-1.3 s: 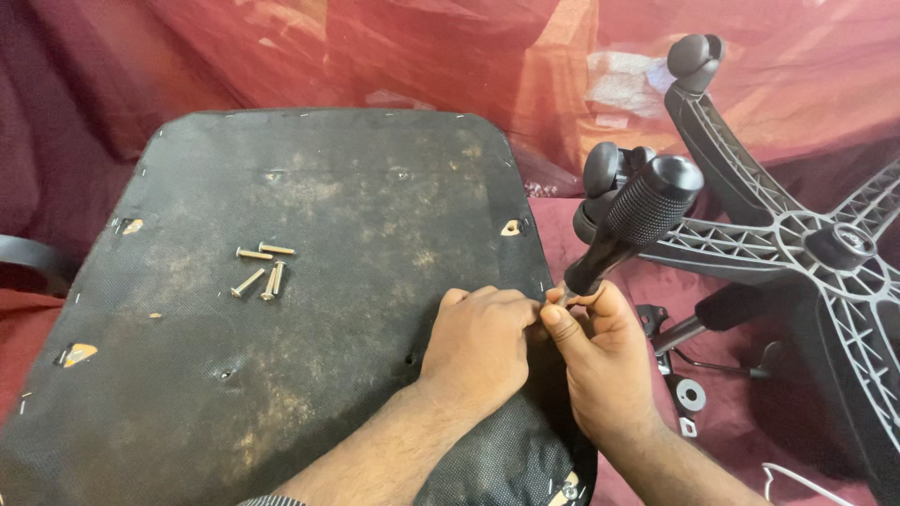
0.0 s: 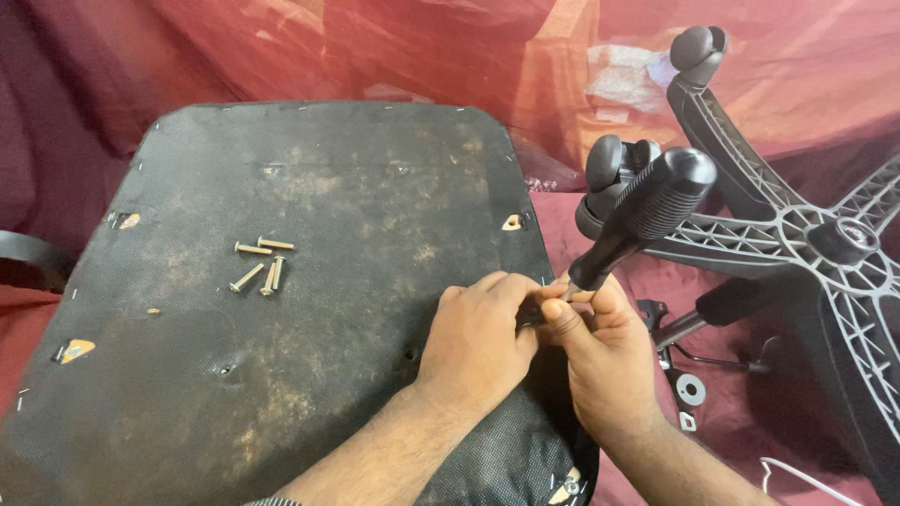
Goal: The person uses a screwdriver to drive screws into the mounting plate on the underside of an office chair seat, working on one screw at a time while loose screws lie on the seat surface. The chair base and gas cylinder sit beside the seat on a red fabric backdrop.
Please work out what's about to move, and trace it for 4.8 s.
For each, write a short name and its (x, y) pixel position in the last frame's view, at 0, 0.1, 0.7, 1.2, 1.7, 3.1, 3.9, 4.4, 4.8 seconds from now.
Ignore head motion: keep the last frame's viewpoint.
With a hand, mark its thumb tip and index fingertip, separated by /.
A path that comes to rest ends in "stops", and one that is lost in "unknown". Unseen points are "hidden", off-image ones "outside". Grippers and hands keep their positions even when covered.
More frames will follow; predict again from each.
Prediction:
left hand: (536, 328)/(535, 301) (532, 327)/(532, 307) (527, 325)/(533, 321) (523, 321)/(531, 315) (526, 325)/(531, 306) (519, 324)/(526, 317) (523, 324)/(530, 315) (528, 329)/(532, 316) (516, 321)/(531, 313)

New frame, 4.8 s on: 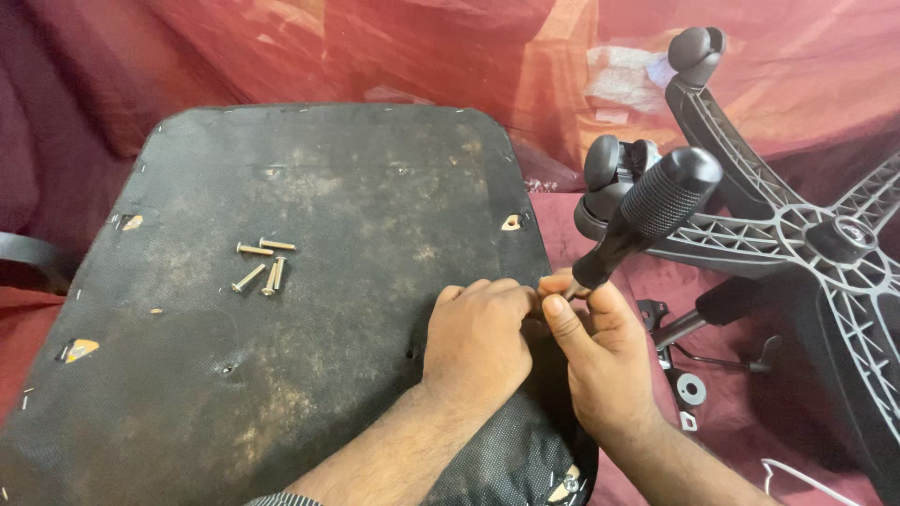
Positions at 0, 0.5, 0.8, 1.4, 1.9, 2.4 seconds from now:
black-handled screwdriver: (638, 222) (640, 214) (633, 225) (637, 213) (617, 213) (640, 217)
left hand: (516, 318)/(530, 311) (535, 328)/(534, 311) (518, 321)/(529, 314) (535, 325)/(536, 298) (515, 316)/(525, 305) (526, 322)/(533, 303)

